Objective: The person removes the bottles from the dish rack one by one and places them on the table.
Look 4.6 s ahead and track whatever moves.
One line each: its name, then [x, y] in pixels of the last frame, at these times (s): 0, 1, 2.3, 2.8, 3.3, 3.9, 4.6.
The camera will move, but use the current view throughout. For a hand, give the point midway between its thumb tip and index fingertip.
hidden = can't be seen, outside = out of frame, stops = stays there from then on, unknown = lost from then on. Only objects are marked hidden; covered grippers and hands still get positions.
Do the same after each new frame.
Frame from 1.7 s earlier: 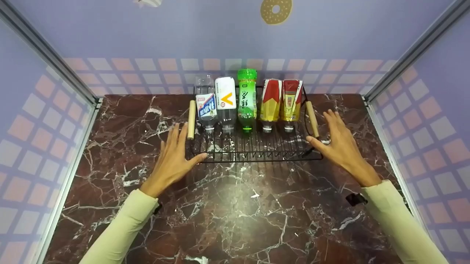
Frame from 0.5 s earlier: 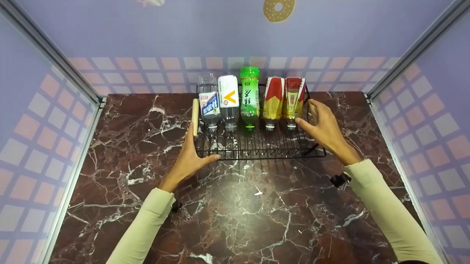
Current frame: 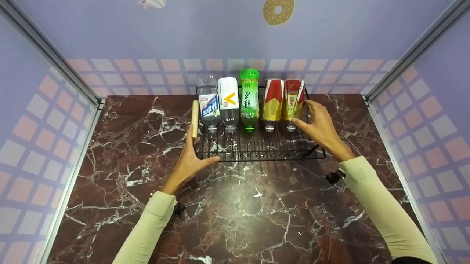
right hand: [297, 107] [296, 103] [293, 98] [293, 96] [299, 90] [302, 94] [299, 99]

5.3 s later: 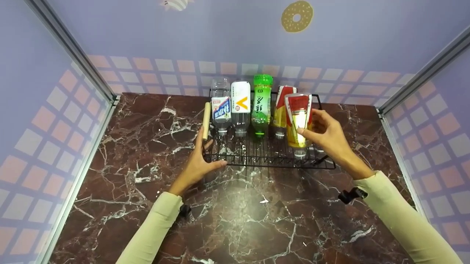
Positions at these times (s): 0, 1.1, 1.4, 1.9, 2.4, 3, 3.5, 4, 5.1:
plastic bottle with red and gold label: [299, 123] [283, 138] [280, 140] [278, 145] [274, 149] [271, 154] [269, 158] [266, 164] [260, 171]
left hand: [212, 141] [212, 141] [210, 142] [204, 140] [210, 145] [223, 153] [234, 160] [240, 162] [250, 165]
right hand: [299, 118] [284, 133] [282, 135] [279, 140] [276, 145] [274, 152] [270, 156] [265, 161] [261, 171]

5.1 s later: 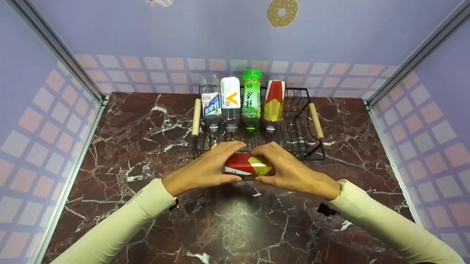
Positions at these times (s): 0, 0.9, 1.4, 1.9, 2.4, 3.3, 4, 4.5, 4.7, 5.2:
plastic bottle with red and gold label: [250, 164] [252, 168] [251, 169] [247, 167] [243, 168] [233, 162] [223, 153] [206, 143] [199, 140] [183, 134]
left hand: [240, 158] [245, 169] [245, 172] [241, 168] [236, 167] [226, 162] [215, 157] [202, 146] [196, 143] [181, 135]
right hand: [252, 164] [251, 168] [248, 169] [251, 166] [252, 167] [255, 157] [262, 148] [266, 143] [268, 140] [273, 135]

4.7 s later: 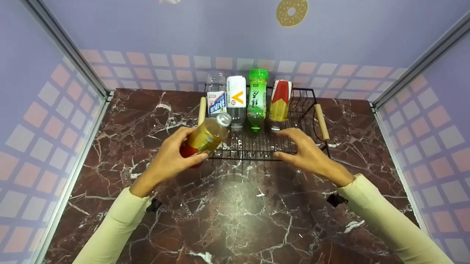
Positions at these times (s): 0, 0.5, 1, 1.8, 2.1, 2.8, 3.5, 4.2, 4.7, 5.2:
plastic bottle with red and gold label: [205, 139] [189, 132] [176, 128] [177, 125] [177, 124] [182, 115] [181, 109] stops
left hand: [202, 142] [187, 133] [176, 129] [177, 127] [176, 125] [181, 115] [180, 110] [176, 108] [172, 111] [174, 117]
right hand: [273, 141] [279, 135] [279, 134] [281, 131] [280, 131] [281, 130] [282, 129] stops

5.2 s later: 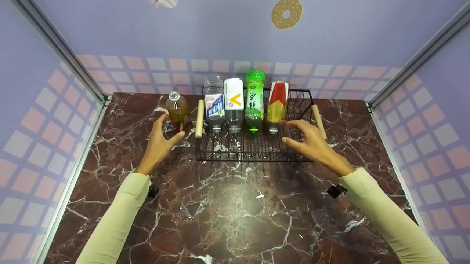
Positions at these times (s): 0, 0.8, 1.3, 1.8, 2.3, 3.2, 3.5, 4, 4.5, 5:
plastic bottle with red and gold label: [277, 106] [277, 106] [277, 106] [277, 106] [277, 106] [277, 106] [277, 105] [277, 105] [280, 102] [287, 107]
left hand: [172, 120] [189, 139] [198, 145] [202, 143] stops
right hand: [282, 129] [282, 121] [283, 116] [279, 113] [278, 109] [277, 106] [275, 107] [273, 108] [278, 104] [285, 108]

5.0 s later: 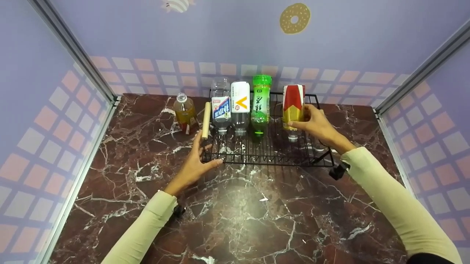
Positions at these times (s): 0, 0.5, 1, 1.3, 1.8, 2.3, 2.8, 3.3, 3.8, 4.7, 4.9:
plastic bottle with red and gold label: [293, 111] [297, 113] [296, 115] [295, 117] [291, 121] [286, 126] [276, 133] [269, 145] [264, 154] [260, 162] [260, 164]
right hand: [291, 112] [295, 115] [295, 118] [294, 120] [291, 123] [288, 128] [281, 137] [274, 147] [269, 155] [267, 161] [267, 162]

